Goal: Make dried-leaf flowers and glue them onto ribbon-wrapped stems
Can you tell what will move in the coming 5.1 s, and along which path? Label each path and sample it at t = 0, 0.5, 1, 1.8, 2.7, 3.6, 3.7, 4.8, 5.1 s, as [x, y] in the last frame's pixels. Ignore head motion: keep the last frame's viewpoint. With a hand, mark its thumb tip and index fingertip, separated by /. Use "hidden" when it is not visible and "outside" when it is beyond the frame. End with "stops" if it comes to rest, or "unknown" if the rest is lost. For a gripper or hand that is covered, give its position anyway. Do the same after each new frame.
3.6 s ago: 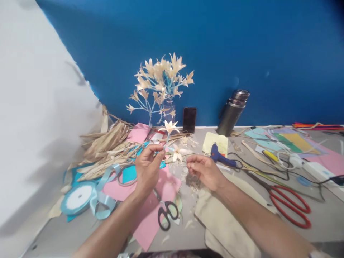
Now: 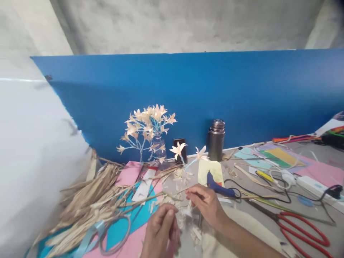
two-flower sprig with blue stem: [187, 165] [182, 179] [183, 183] [194, 159] hidden hidden hidden hidden hidden
left hand: [174, 206]/[176, 214] [178, 209]/[178, 219] [181, 214]/[179, 221] [184, 220]/[185, 218] [152, 208]/[146, 216] [151, 230]/[154, 232] [156, 230]/[160, 235] [184, 240]/[185, 255] [184, 242]/outside
right hand: [188, 194]/[186, 198] [185, 203]/[182, 207] [185, 204]/[182, 208] [187, 199]/[185, 202] [184, 212]/[184, 218] [197, 180]/[197, 184] [196, 180]/[195, 185] [184, 225]/[186, 231] [183, 225]/[187, 231]

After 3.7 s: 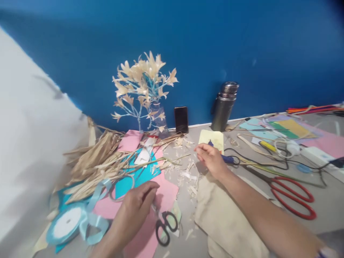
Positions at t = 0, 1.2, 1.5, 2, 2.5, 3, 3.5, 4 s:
left hand: [155, 188]/[160, 191] [181, 196]/[181, 205] [181, 198]/[181, 210] [173, 187]/[182, 189] [170, 210]/[169, 218] [155, 156]/[156, 159] [178, 149]/[178, 152] [185, 149]/[184, 152]
right hand: [195, 148]/[195, 152] [181, 184]/[184, 188] [181, 184]/[184, 188] [183, 179]/[184, 185] [184, 177]/[184, 180] [184, 179]/[184, 182] [183, 180]/[183, 183] [184, 179]/[186, 184]

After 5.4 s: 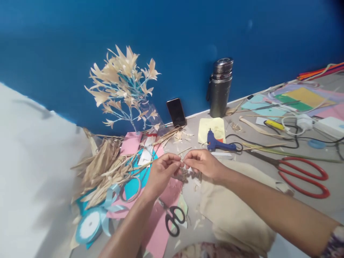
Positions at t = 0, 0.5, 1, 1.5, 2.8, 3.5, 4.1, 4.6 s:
blue hot glue gun: [218, 144] [218, 144] [218, 144] [218, 144] [218, 144] [218, 144] [213, 141] [225, 125]
small dried-leaf petal: hidden hidden hidden hidden [178, 160] [179, 165] [192, 133] [191, 129]
thin dried-leaf strip: [184, 151] [182, 166] [186, 161] hidden hidden hidden hidden hidden
left hand: [182, 163]/[180, 161] [184, 166]/[181, 167] [176, 162]/[176, 166] [176, 162]/[177, 167] [177, 166]/[174, 169] [179, 164]/[178, 168] [195, 134]/[192, 135] unknown
right hand: [184, 162]/[185, 167] [182, 168]/[183, 168] [190, 155]/[191, 157] [194, 134]/[193, 133] [179, 164]/[183, 163] [180, 168]/[182, 167] [220, 150]/[221, 142] [227, 129]/[229, 130]

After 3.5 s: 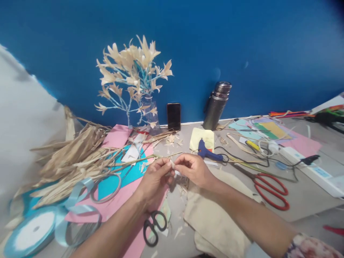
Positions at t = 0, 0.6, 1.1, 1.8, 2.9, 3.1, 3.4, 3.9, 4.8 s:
blue hot glue gun: [207, 153] [204, 150] [217, 137] [218, 131] [214, 135] [212, 135] [212, 136] [211, 136] [211, 139]
small dried-leaf petal: [173, 164] [188, 137] [188, 134] [188, 128] stops
left hand: [174, 163]/[171, 168] [190, 139]/[187, 139] unknown
right hand: [173, 168]/[174, 168] [209, 159]/[211, 152] [219, 140]/[220, 142] [219, 136]/[211, 138] [207, 145]/[208, 142] [206, 145]/[208, 141] [206, 146]/[208, 143] [205, 146]/[207, 144] [209, 148]/[210, 145]

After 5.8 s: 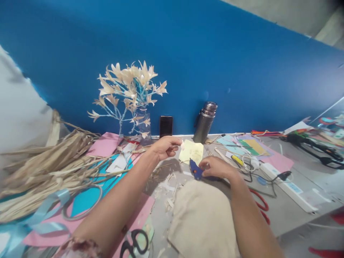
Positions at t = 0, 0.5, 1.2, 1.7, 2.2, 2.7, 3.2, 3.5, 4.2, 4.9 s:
small dried-leaf petal: [182, 143] [193, 148] [188, 138] [186, 136] [178, 128] [186, 144] [186, 145] [189, 146] [190, 152] [190, 151]
thin dried-leaf strip: hidden hidden hidden hidden [187, 142] [191, 145] [198, 141] [191, 147] [194, 148] [192, 150]
left hand: [183, 144]/[178, 143] [194, 150]/[190, 150] [192, 142]/[185, 142] [188, 140]/[183, 140] [184, 132]/[178, 133] [188, 146]/[183, 146] [188, 145]/[181, 145] [189, 146]/[183, 146] [193, 153]/[185, 146] [192, 154]/[188, 154]
right hand: [203, 173]/[200, 171] [195, 153]/[196, 156] [196, 165]/[194, 168] [191, 174]/[187, 173] [186, 144]/[188, 147] [198, 141]/[198, 144] [203, 140]/[200, 143] [197, 143]/[194, 149] [198, 144]/[197, 149] [195, 146]/[195, 152]

